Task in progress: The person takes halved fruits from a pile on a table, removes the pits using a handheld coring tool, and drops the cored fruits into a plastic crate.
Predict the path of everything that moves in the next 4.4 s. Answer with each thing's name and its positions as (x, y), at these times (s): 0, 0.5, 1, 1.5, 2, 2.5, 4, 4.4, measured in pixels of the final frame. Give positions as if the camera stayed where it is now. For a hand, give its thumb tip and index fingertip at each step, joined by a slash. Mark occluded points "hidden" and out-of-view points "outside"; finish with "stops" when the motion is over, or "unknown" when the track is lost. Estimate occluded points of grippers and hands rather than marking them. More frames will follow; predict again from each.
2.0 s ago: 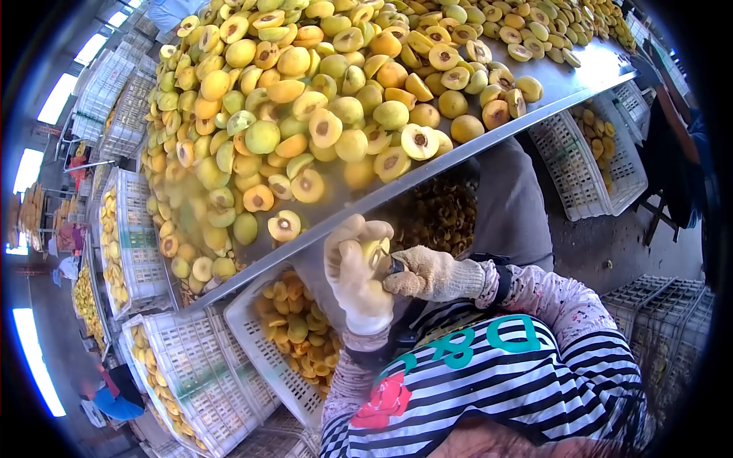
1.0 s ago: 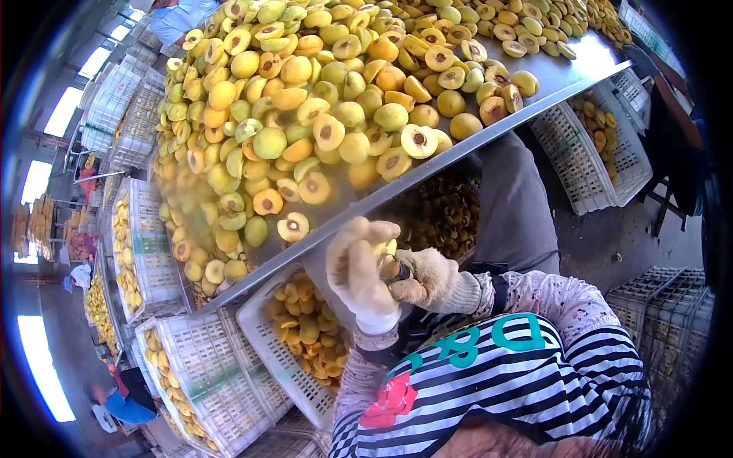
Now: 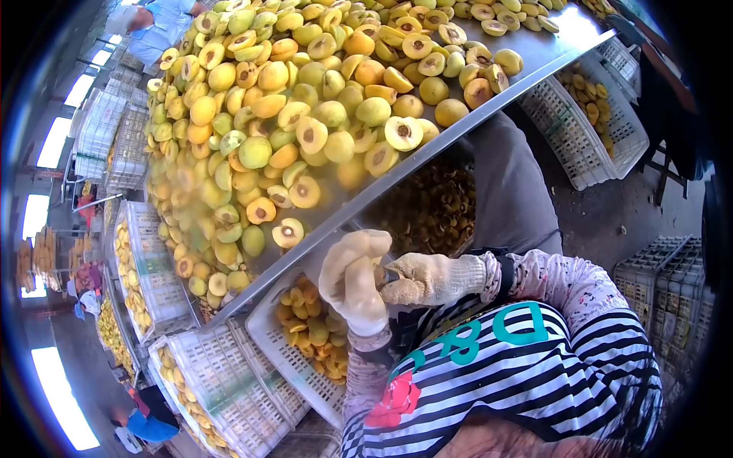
metal coring tool: (388, 275) (378, 281) (424, 229) (396, 253) (381, 266) (377, 275) (398, 257) (388, 270)
yellow peach half: (377, 268) (369, 262) (396, 216) hidden hidden hidden hidden hidden
yellow peach half: (287, 232) (287, 232) (287, 232) (287, 232) (334, 255) (348, 271) (373, 247) (375, 252)
left hand: (359, 259)/(364, 234) (360, 252)/(383, 233) (372, 192)/(384, 177) (273, 263)/(264, 257) (316, 245)/(320, 227) (320, 268)/(337, 248) (341, 228)/(361, 208) (351, 230)/(370, 217)
right hand: (380, 298)/(383, 300) (382, 287)/(407, 304) (438, 215)/(455, 256) (406, 262)/(408, 269) (383, 283)/(382, 282) (369, 292)/(375, 288) (388, 273)/(390, 273) (383, 278)/(404, 298)

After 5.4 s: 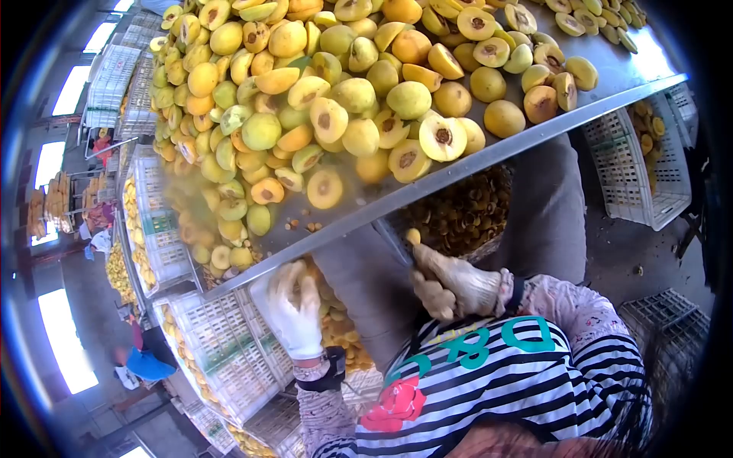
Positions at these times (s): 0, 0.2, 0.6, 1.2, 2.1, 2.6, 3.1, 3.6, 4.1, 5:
metal coring tool: (416, 253) (423, 248) (408, 280) (387, 298) (397, 305) (393, 297) (373, 310) (398, 264) (450, 258) (529, 211)
yellow peach half: (324, 189) (324, 189) (318, 244) (361, 293) (379, 298) (373, 287) (366, 294) (348, 286) hidden hidden
left hand: (303, 272)/(293, 260) (312, 214)/(295, 202) (327, 245)/(311, 218) (320, 292)/(344, 269) (337, 284)/(368, 262) (353, 267)/(377, 260) (352, 274)/(381, 266) (313, 266)/(329, 249) (367, 184)/(343, 170) (414, 228)/(418, 226)
right hand: (419, 246)/(423, 281) (428, 243)/(435, 281) (402, 286)/(413, 303) (375, 318)/(381, 307) (391, 321)/(391, 328) (376, 320)/(393, 300) (367, 319)/(386, 335) (414, 276)/(420, 305) (446, 283)/(446, 261) (499, 231)/(491, 222)

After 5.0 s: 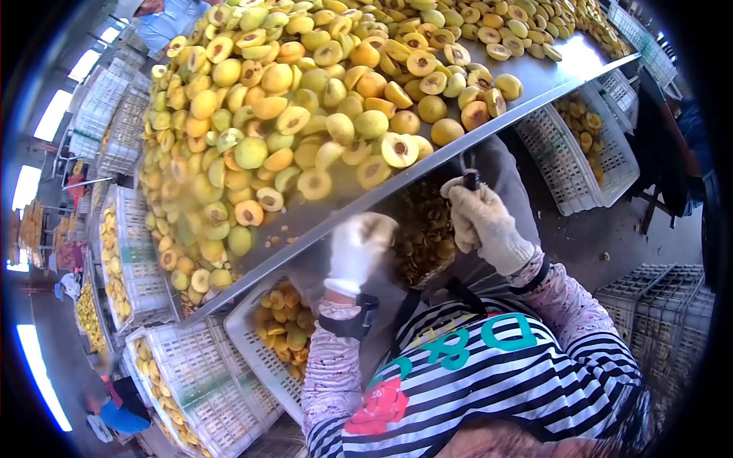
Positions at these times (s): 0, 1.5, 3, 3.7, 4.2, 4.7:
metal coring tool: (471, 179) (389, 267) (371, 276) (365, 279) (390, 252) (405, 232)
yellow peach half: hidden (368, 253) (346, 271) (357, 264) (385, 237) hidden
left hand: (383, 220)/(386, 221) (347, 244)/(365, 227) (318, 258)/(327, 229) (333, 251)/(348, 228) (371, 214)/(393, 200) (296, 277)/(289, 260)
right hand: (450, 197)/(444, 197) (383, 280)/(390, 282) (362, 296)/(362, 295) (363, 284)/(382, 310) (392, 257)/(404, 281) (413, 231)/(417, 266)

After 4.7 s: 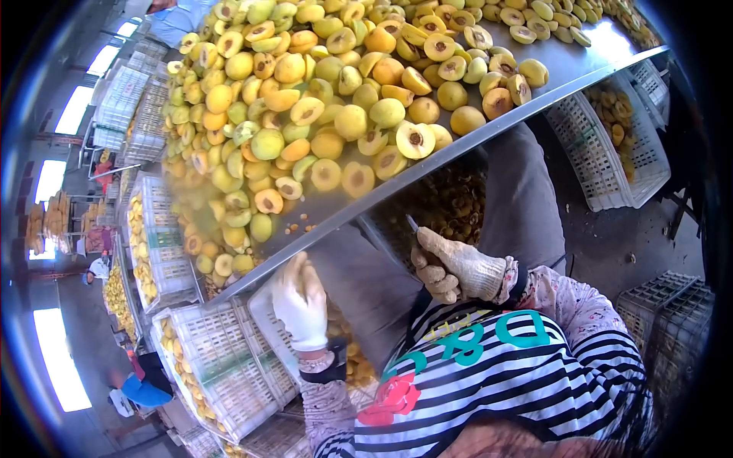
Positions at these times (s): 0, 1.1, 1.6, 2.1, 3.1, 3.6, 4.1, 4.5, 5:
metal coring tool: (416, 228) (377, 268) (383, 260) (396, 252) (370, 272) (380, 258) (406, 236) (398, 244) (419, 237)
yellow peach half: (357, 180) (347, 265) (360, 250) (373, 239) (356, 253) (373, 239) (391, 216) hidden hidden
yellow peach half: (350, 121) (350, 121) (350, 121) (350, 121) (350, 121) (350, 121) (350, 121) (350, 121) (370, 166)
left hand: (306, 269)/(300, 252) (312, 250)/(337, 240) (327, 233)/(358, 229) (355, 233)/(372, 221) (332, 251)/(347, 228) (364, 218)/(386, 229) (357, 188)/(381, 194) (309, 265)/(312, 263) (370, 169)/(358, 156)
right hand: (424, 228)/(427, 264) (367, 282)/(371, 272) (368, 274)/(368, 257) (381, 271)/(381, 256) (370, 280)/(389, 301) (380, 265)/(398, 282) (419, 225)/(430, 260) (403, 246)/(411, 273) (416, 248)/(424, 274)

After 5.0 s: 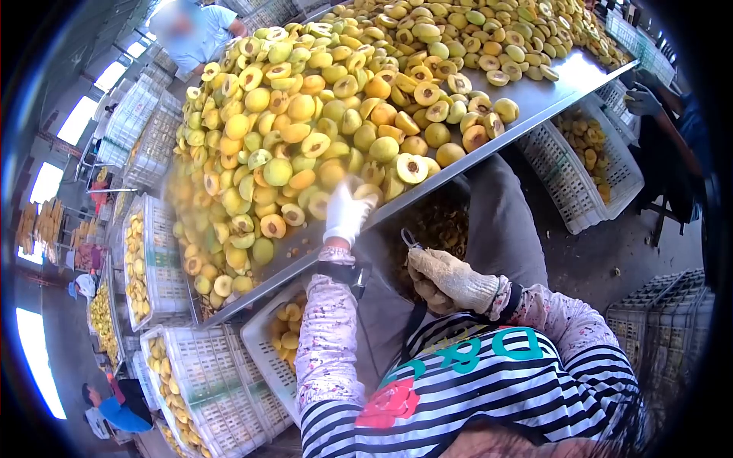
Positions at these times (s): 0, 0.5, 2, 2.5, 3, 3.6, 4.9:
metal coring tool: (412, 244) (378, 282) (391, 250) (410, 253) (390, 237) (380, 237) (371, 276)
yellow peach half: (368, 195) (350, 284) (343, 272) hidden hidden hidden hidden
yellow peach half: (322, 204) (322, 204) (322, 204) (322, 204) (354, 229) hidden (351, 268)
left hand: (369, 195)/(358, 184) (330, 272)/(336, 270) (328, 256)/(335, 244) (329, 205)/(306, 193) (353, 239)/(341, 213) (368, 267)/(368, 233) (319, 268)/(338, 249)
right hand: (411, 253)/(418, 276) (369, 294)/(377, 299) (398, 254)/(410, 278) (408, 263)/(421, 286) (385, 247)/(393, 271) (374, 253)/(381, 266) (363, 289)/(365, 279)

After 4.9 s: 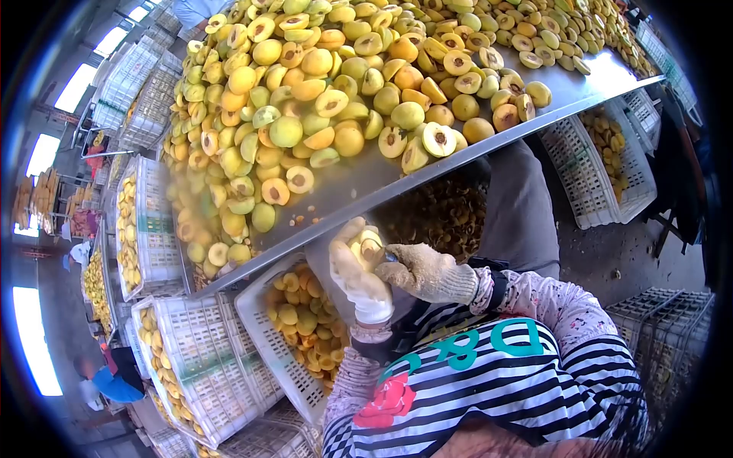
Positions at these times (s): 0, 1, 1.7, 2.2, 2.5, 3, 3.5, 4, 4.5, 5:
metal coring tool: (388, 256) (399, 250) (402, 264) (423, 262) (411, 227) (419, 216) (398, 252) (397, 266) (431, 244) (407, 232)
yellow peach half: (366, 246) (385, 229) (401, 247) (363, 256) hidden hidden hidden hidden hidden hidden
yellow peach half: (299, 179) (299, 179) (299, 179) (299, 179) (299, 179) (310, 189) (379, 237) (389, 248) (375, 240) hidden
left hand: (333, 246)/(354, 224) (367, 218)/(358, 185) (386, 211)/(402, 189) (334, 230)/(340, 207) (273, 238)/(271, 227) (322, 192)/(309, 175) (343, 221)/(374, 213) (377, 227)/(388, 206) (344, 219)/(367, 200) (302, 206)/(289, 197)
right hand: (380, 271)/(380, 258) (395, 260)/(404, 286) (405, 263)/(416, 297) (440, 240)/(448, 292) (425, 223)/(425, 267) (423, 228)/(435, 256) (386, 265)/(391, 275) (390, 278)/(398, 288) (440, 234)/(450, 273) (411, 240)/(417, 271)

